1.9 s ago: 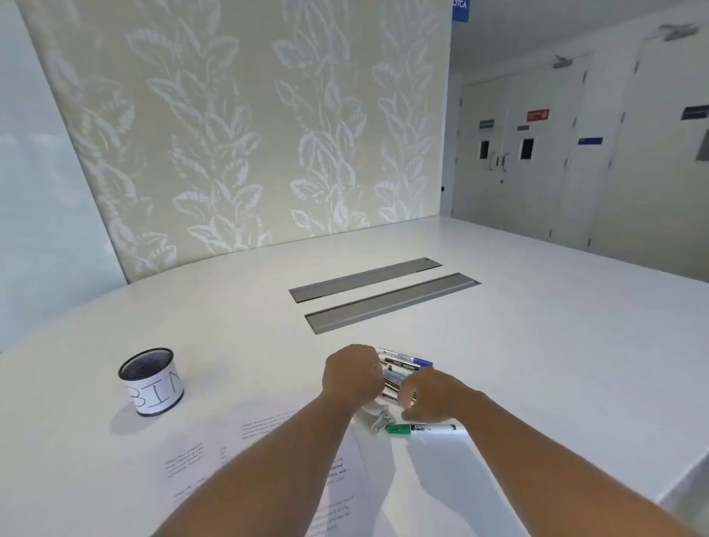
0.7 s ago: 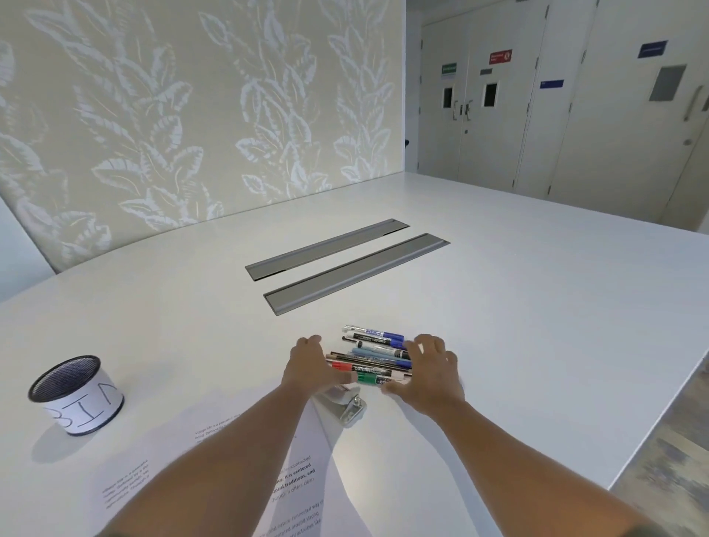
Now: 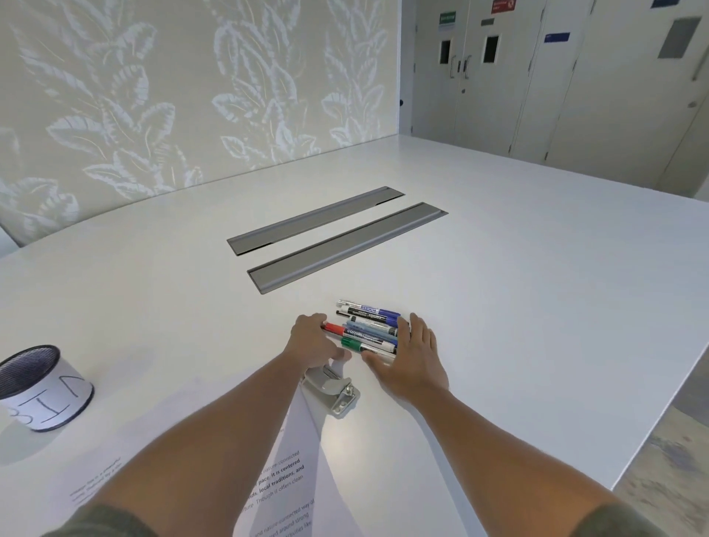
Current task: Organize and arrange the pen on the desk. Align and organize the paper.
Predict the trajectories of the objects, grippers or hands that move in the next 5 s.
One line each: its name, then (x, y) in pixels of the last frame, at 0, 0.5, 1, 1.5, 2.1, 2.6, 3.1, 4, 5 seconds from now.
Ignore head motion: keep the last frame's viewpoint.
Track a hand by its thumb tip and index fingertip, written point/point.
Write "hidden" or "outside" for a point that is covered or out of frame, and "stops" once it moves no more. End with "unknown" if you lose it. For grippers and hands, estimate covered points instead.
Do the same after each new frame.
bunch of pens and markers: (366, 329) (371, 310) (373, 290) (377, 285) (378, 282) (378, 282) (370, 281) (380, 289) (380, 289)
gray metal hole punch: (331, 390) (331, 390) (331, 390) (331, 390) (331, 390) (331, 390) (331, 390) (331, 390) (318, 348)
left hand: (351, 352)/(327, 333) (365, 332)/(350, 301) (371, 312)/(359, 279) (370, 250)/(367, 261) (369, 259)/(371, 255) (366, 257)/(369, 253) (347, 254)/(339, 259) (294, 350)/(318, 333) (301, 346)/(302, 339)
right hand: (368, 350)/(402, 315) (367, 325)/(396, 300) (369, 306)/(394, 282) (367, 295)/(394, 274) (365, 291)/(400, 276) (365, 291)/(401, 275) (358, 297)/(390, 272) (330, 338)/(343, 347) (331, 355)/(334, 344)

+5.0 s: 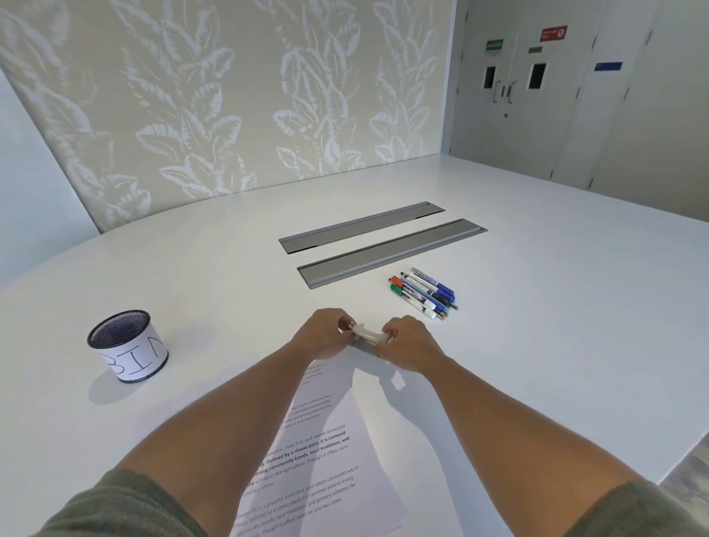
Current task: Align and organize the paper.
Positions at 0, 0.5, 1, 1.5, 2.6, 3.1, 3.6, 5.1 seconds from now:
gray metal hole punch: (368, 338) (340, 309) (303, 308) (292, 316) (290, 320) (290, 320) (290, 320) hidden
stack of printed paper sheets: (310, 448) (310, 448) (310, 448) (310, 448) (301, 458) (310, 443) (314, 434) (295, 415)
left hand: (353, 334)/(353, 329) (327, 307)/(318, 306) (288, 311)/(283, 311) (278, 322)/(274, 322) (276, 390)/(244, 361) (251, 421)/(217, 371) (245, 433)/(216, 395) (183, 414)/(138, 412)
right hand: (380, 344)/(383, 336) (358, 311)/(363, 315) (327, 310)/(326, 309) (315, 316)/(312, 321) (311, 390)/(332, 351) (324, 361)/(321, 348) (335, 361)/(332, 356) (323, 350)/(323, 340)

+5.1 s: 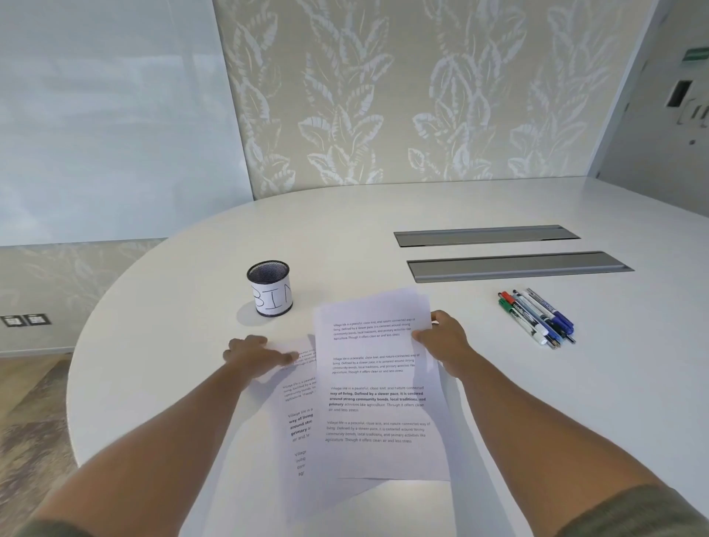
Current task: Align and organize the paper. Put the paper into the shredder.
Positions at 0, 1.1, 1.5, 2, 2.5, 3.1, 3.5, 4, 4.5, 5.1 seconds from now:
stack of printed paper sheets: (371, 393) (364, 378) (369, 378) (372, 373) (364, 300) (368, 293) (370, 288) (374, 287) (400, 264) (393, 256)
left hand: (296, 352)/(264, 340) (297, 332)/(308, 336) (309, 315)/(328, 319) (343, 318)/(342, 315) (332, 252)/(333, 249) (343, 279)/(341, 270) (345, 275)/(341, 268) (346, 301)/(344, 294) (332, 297)/(324, 293) (351, 300)/(344, 289)
right hand: (418, 337)/(420, 328) (423, 319)/(428, 318) (422, 318)/(425, 320) (417, 311)/(426, 307) (409, 265)/(414, 265) (405, 279)/(413, 271) (408, 278)/(416, 267) (414, 301)/(416, 287) (424, 302)/(427, 285) (401, 303)/(411, 285)

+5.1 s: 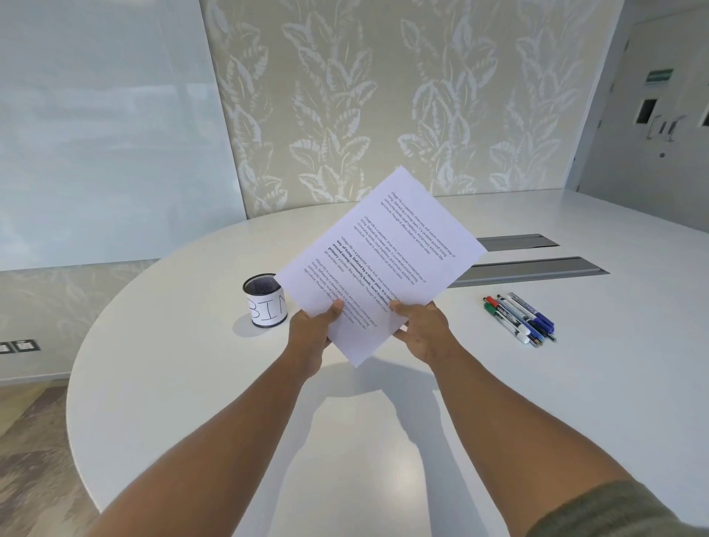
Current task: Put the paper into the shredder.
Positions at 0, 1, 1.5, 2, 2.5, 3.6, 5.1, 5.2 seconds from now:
stack of printed paper sheets: (380, 262) (358, 292) (372, 294) (372, 308) (361, 294) (386, 291) (454, 335) (453, 335)
left hand: (343, 304)/(335, 295) (312, 312)/(306, 305) (324, 310)/(320, 301) (323, 334)/(320, 325) (314, 312)/(310, 306) (330, 316)/(328, 318) (376, 304)/(374, 314) (380, 305)/(381, 318)
right hand: (390, 306)/(399, 290) (417, 306)/(423, 300) (420, 312)/(428, 300) (431, 352)/(428, 341) (432, 316)/(442, 315) (425, 324)/(422, 306) (508, 344)/(493, 335) (507, 345)/(494, 338)

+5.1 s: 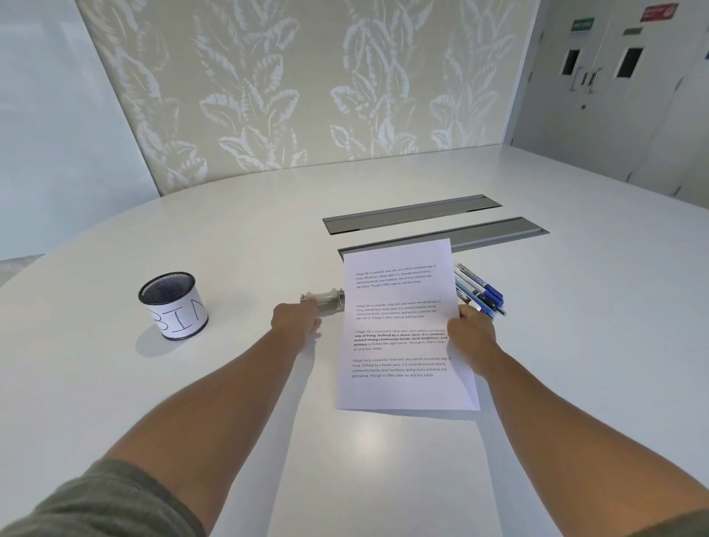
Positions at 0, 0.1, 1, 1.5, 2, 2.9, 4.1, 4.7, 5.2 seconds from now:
gray metal hole punch: (325, 301) (325, 301) (304, 309) (275, 333) (259, 357) (238, 374) (246, 387) stops
stack of printed paper sheets: (403, 324) (401, 324) (390, 323) (358, 331) (337, 348) (313, 365) (316, 381) stops
left hand: (313, 297)/(312, 309) (318, 298)/(321, 312) (298, 291)/(295, 313) (257, 318)/(256, 328) (239, 353)/(243, 345) (220, 366)/(222, 366) (230, 382)/(238, 379) stops
right hand: (460, 329)/(444, 320) (458, 330)/(445, 324) (447, 329)/(432, 319) (418, 331)/(402, 321) (396, 334)/(382, 333) (370, 344)/(357, 347) (368, 357)/(360, 359) (374, 356)/(364, 348) (378, 351)/(370, 338)

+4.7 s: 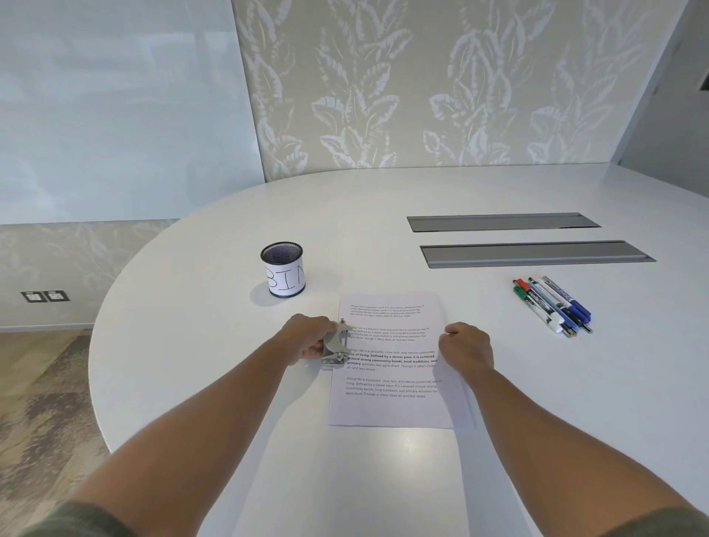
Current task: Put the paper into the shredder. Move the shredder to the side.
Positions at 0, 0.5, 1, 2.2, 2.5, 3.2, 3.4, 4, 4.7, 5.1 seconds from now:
left hand: (329, 338)/(332, 338) (329, 337)/(333, 336) (333, 336)/(334, 337) (332, 338)/(324, 339) (337, 334)/(316, 330) (339, 333)/(314, 328) (338, 334)/(314, 332) (327, 319)/(313, 342) (320, 376)/(323, 373) (349, 382)/(341, 378)
right hand: (450, 341)/(441, 333) (454, 339)/(447, 326) (449, 338)/(447, 328) (413, 345)/(418, 337) (413, 346)/(418, 341) (413, 346)/(418, 337) (412, 346)/(419, 336) (413, 344)/(419, 343) (411, 350)/(418, 344) (422, 352)/(431, 346)

